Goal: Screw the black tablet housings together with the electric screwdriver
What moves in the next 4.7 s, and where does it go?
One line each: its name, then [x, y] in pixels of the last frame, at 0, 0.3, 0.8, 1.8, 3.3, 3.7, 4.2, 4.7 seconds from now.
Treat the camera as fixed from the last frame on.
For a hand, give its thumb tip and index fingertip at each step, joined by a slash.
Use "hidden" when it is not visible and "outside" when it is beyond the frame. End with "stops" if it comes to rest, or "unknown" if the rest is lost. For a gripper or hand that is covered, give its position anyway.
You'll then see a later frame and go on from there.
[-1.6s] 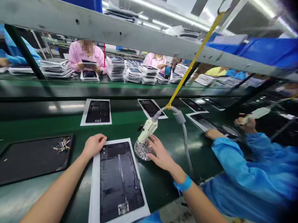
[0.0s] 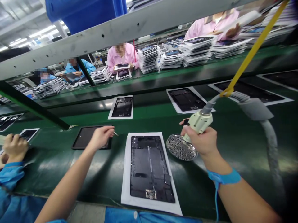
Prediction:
white electric screwdriver: [198, 123] [197, 124] [201, 123] [192, 120] [132, 125] [136, 123] [194, 123] [185, 125]
black tablet housing on white sheet: [150, 168] [150, 168] [150, 167] [149, 165] [146, 167] [146, 166] [148, 161] [148, 148]
left hand: [113, 130]/[115, 130] [131, 136]/[133, 138] [133, 142]/[134, 142] [132, 136]/[134, 137] [129, 135]/[133, 135] [129, 135]/[133, 133] [143, 130]/[141, 133] [141, 123]/[140, 126]
right hand: [183, 126]/[182, 127] [182, 127]/[182, 130] [184, 125]/[184, 125] [181, 119]/[183, 116] [127, 127]/[129, 123] [133, 124]/[135, 119] [182, 124]/[184, 120] [175, 126]/[177, 122]

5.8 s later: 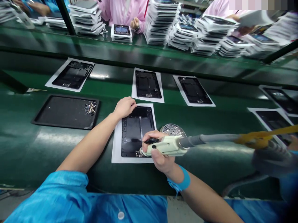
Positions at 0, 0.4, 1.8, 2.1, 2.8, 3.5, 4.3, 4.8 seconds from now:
white electric screwdriver: [168, 147] [172, 155] [216, 116] [244, 122] stops
black tablet housing on white sheet: [137, 131] [140, 133] [69, 64] stops
black tablet housing on white sheet: [72, 74] [72, 74] [59, 69] [78, 60] [144, 161] [139, 155] stops
left hand: [136, 105]/[134, 107] [130, 107]/[126, 106] [75, 85]/[69, 82] [68, 75]/[68, 76] [99, 131]/[101, 133] [90, 103]/[91, 105] [84, 103]/[86, 105] [118, 119]/[120, 121]
right hand: [151, 149]/[150, 137] [147, 151]/[148, 139] [180, 123]/[181, 116] unknown

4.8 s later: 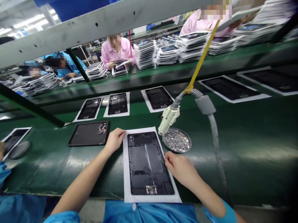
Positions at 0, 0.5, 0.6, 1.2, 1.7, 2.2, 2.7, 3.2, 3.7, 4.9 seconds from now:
white electric screwdriver: [169, 119] [169, 119] [169, 119] [172, 113] [167, 112] [167, 112] [131, 116] [118, 121] [119, 121] [175, 115]
left hand: [125, 133]/[128, 134] [129, 136]/[131, 136] [129, 136]/[131, 137] [128, 134]/[131, 134] [128, 134]/[132, 134] [128, 134]/[132, 134] [128, 133]/[132, 132] [129, 132]/[131, 135] [129, 132]/[131, 134] [144, 133]/[141, 132]
right hand: [168, 159]/[167, 163] [170, 149]/[172, 157] [177, 139]/[177, 141] [172, 114]/[174, 112] [170, 114]/[175, 111] [170, 114]/[175, 111] [148, 118]/[152, 114] [124, 126]/[127, 120] [125, 125]/[128, 120] [175, 115]/[182, 111]

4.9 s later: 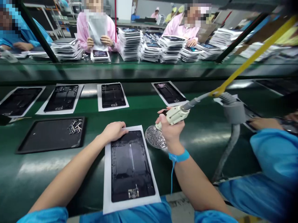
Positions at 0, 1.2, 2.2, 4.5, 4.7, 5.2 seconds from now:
white electric screwdriver: [174, 116] [170, 124] [146, 159] [168, 131] [171, 129] [176, 118]
black tablet housing on white sheet: [131, 165] [129, 143] [124, 143] [37, 100] stops
black tablet housing on white sheet: [61, 98] [61, 98] [61, 98] [12, 70] [39, 77] [131, 160]
left hand: [126, 131]/[123, 129] [125, 118]/[124, 120] [118, 130]/[111, 131] outside [13, 78]/[4, 80] [110, 161]/[112, 160]
right hand: [160, 114]/[166, 109] [153, 123]/[158, 118] [131, 163]/[133, 151] [151, 130]/[153, 123] [154, 128]/[156, 124] [163, 120]/[164, 117]

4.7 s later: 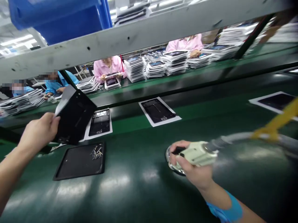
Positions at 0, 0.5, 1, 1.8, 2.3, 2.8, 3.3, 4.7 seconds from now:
white electric screwdriver: [196, 154] [199, 140] [195, 142] [192, 142] [191, 144] [195, 145] [190, 143] [136, 138]
black tablet housing on white sheet: [74, 116] [154, 192] [155, 198] [155, 198] [154, 194] [151, 189] [152, 191] [150, 196]
left hand: [59, 120]/[54, 122] [133, 191]/[135, 189] [91, 151]/[93, 151] [92, 145]/[95, 146] [128, 154]/[130, 155] [130, 160]/[132, 154] [131, 156]/[135, 153] [135, 161]/[136, 154]
right hand: [174, 153]/[176, 148] [183, 142]/[184, 138] [178, 144]/[180, 139] [176, 144]/[178, 140] [175, 145]/[177, 141] [177, 147]/[179, 142] [172, 144]/[175, 140] [126, 143]/[129, 139]

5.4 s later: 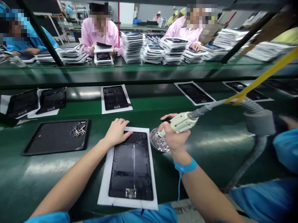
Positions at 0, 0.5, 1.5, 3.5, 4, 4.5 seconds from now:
white electric screwdriver: [180, 123] [173, 122] [153, 153] hidden hidden hidden
black tablet housing on white sheet: [131, 164] [133, 153] [131, 144] [56, 96] stops
black tablet housing on white sheet: [52, 100] [52, 100] [52, 100] [52, 100] [27, 89] [21, 64]
left hand: [130, 132]/[129, 124] [128, 124]/[125, 126] [129, 118]/[127, 120] [42, 102]/[44, 106] [27, 114]/[27, 116] [20, 94]/[18, 94]
right hand: [163, 122]/[168, 119] [159, 121]/[163, 118] [139, 157]/[142, 146] unknown

